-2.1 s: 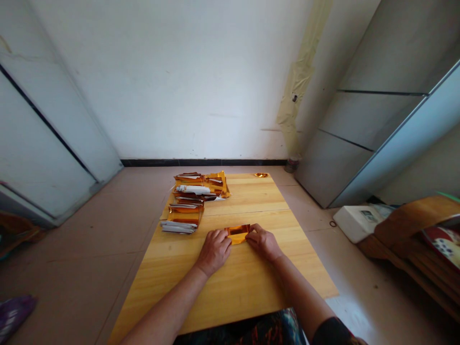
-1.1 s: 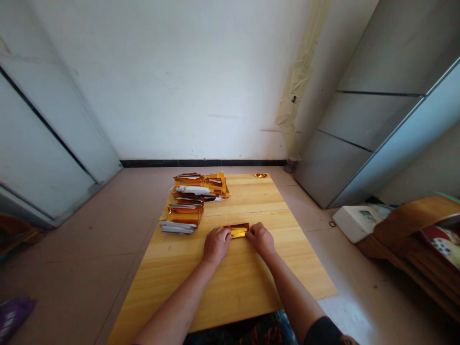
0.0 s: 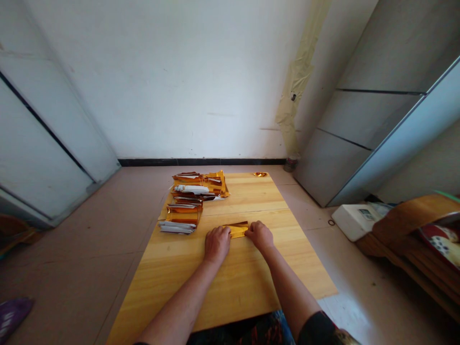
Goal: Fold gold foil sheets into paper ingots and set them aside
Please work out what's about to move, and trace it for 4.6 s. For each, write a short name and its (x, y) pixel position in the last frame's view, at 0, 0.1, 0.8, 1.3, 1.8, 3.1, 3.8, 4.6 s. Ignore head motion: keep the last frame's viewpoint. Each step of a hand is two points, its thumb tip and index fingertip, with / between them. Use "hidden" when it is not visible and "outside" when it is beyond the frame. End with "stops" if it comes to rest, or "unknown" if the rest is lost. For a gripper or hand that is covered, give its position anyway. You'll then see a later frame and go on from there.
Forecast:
left hand: (228, 234)/(229, 234) (228, 234)/(230, 233) (233, 239)/(233, 240) (228, 244)/(234, 239) (229, 243)/(234, 237) (228, 243)/(235, 236) (229, 242)/(235, 236) (233, 234)/(232, 234)
right hand: (248, 232)/(250, 233) (248, 231)/(251, 233) (245, 231)/(242, 233) (244, 232)/(244, 229) (256, 226)/(252, 225) (248, 235)/(244, 232) (257, 232)/(253, 230) (243, 233)/(238, 233)

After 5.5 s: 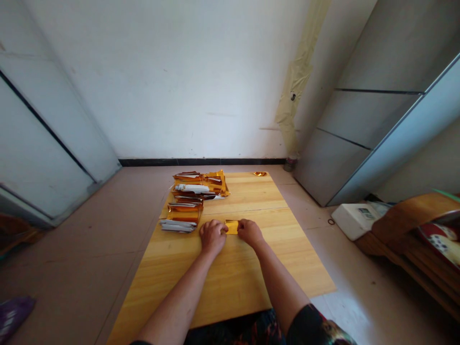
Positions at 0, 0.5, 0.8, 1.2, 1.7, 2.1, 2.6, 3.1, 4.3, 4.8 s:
left hand: (223, 232)/(227, 231) (225, 232)/(226, 226) (225, 232)/(225, 220) (225, 232)/(225, 223) (223, 235)/(229, 225) (226, 237)/(231, 227) (224, 245)/(232, 237) (227, 247)/(231, 232) (221, 236)/(227, 223) (217, 237)/(226, 231)
right hand: (241, 230)/(238, 231) (247, 229)/(244, 223) (250, 227)/(250, 216) (248, 226)/(246, 224) (247, 232)/(248, 229) (253, 238)/(250, 236) (255, 248)/(245, 236) (249, 234)/(244, 228) (244, 231)/(244, 229) (247, 236)/(241, 231)

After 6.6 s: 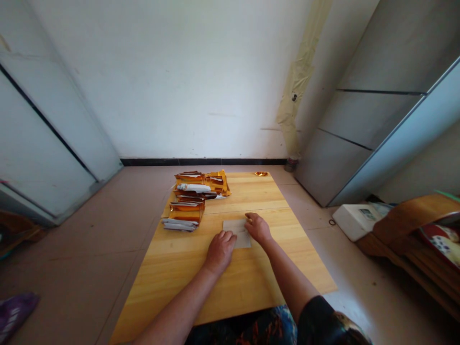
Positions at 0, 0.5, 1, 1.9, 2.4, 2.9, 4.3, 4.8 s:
right hand: (249, 224)/(245, 216) (241, 226)/(238, 221) (242, 233)/(237, 232) (237, 238)/(235, 235) (250, 244)/(246, 237) (248, 249)/(245, 236) (245, 244)/(242, 243) (243, 242)/(243, 243)

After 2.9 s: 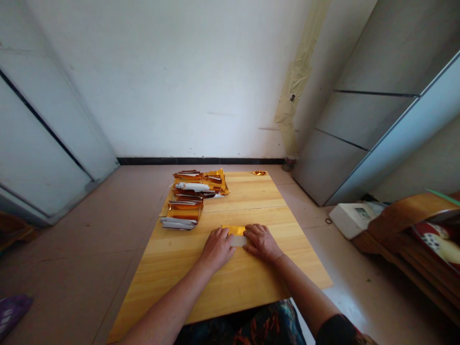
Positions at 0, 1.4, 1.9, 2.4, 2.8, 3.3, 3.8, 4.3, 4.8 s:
right hand: (246, 247)/(243, 235) (243, 242)/(240, 241) (241, 240)/(241, 241) (240, 238)/(241, 239) (240, 237)/(242, 239) (241, 237)/(242, 238) (242, 236)/(242, 238) (241, 237)/(242, 238) (245, 237)/(243, 238)

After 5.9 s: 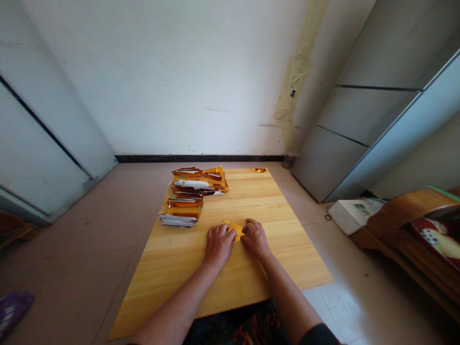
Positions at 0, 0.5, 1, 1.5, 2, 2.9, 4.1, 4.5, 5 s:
left hand: (233, 237)/(235, 236) (231, 239)/(234, 237) (229, 239)/(234, 239) (230, 239)/(234, 238) (229, 245)/(234, 239) (230, 248)/(233, 245) (231, 246)/(234, 239) (230, 244)/(232, 244) (226, 245)/(230, 246)
right hand: (245, 236)/(242, 233) (243, 236)/(240, 232) (243, 238)/(235, 234) (244, 242)/(241, 244) (238, 247)/(234, 248) (237, 247)/(234, 243) (234, 241)/(232, 235) (237, 249)/(235, 241) (235, 240)/(235, 243)

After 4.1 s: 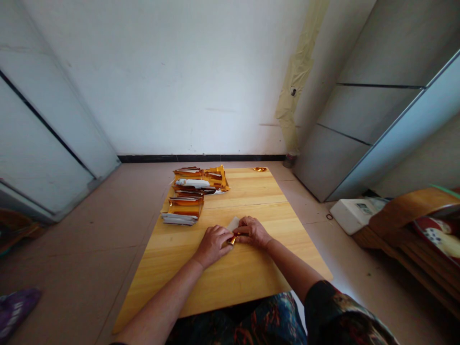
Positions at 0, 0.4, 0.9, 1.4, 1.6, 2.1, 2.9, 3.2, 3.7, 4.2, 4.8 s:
left hand: (232, 245)/(235, 238) (230, 243)/(232, 242) (227, 243)/(230, 245) (226, 244)/(229, 245) (226, 242)/(228, 245) (225, 240)/(227, 244) (226, 240)/(227, 243) (228, 238)/(228, 240) (229, 239)/(230, 236) stops

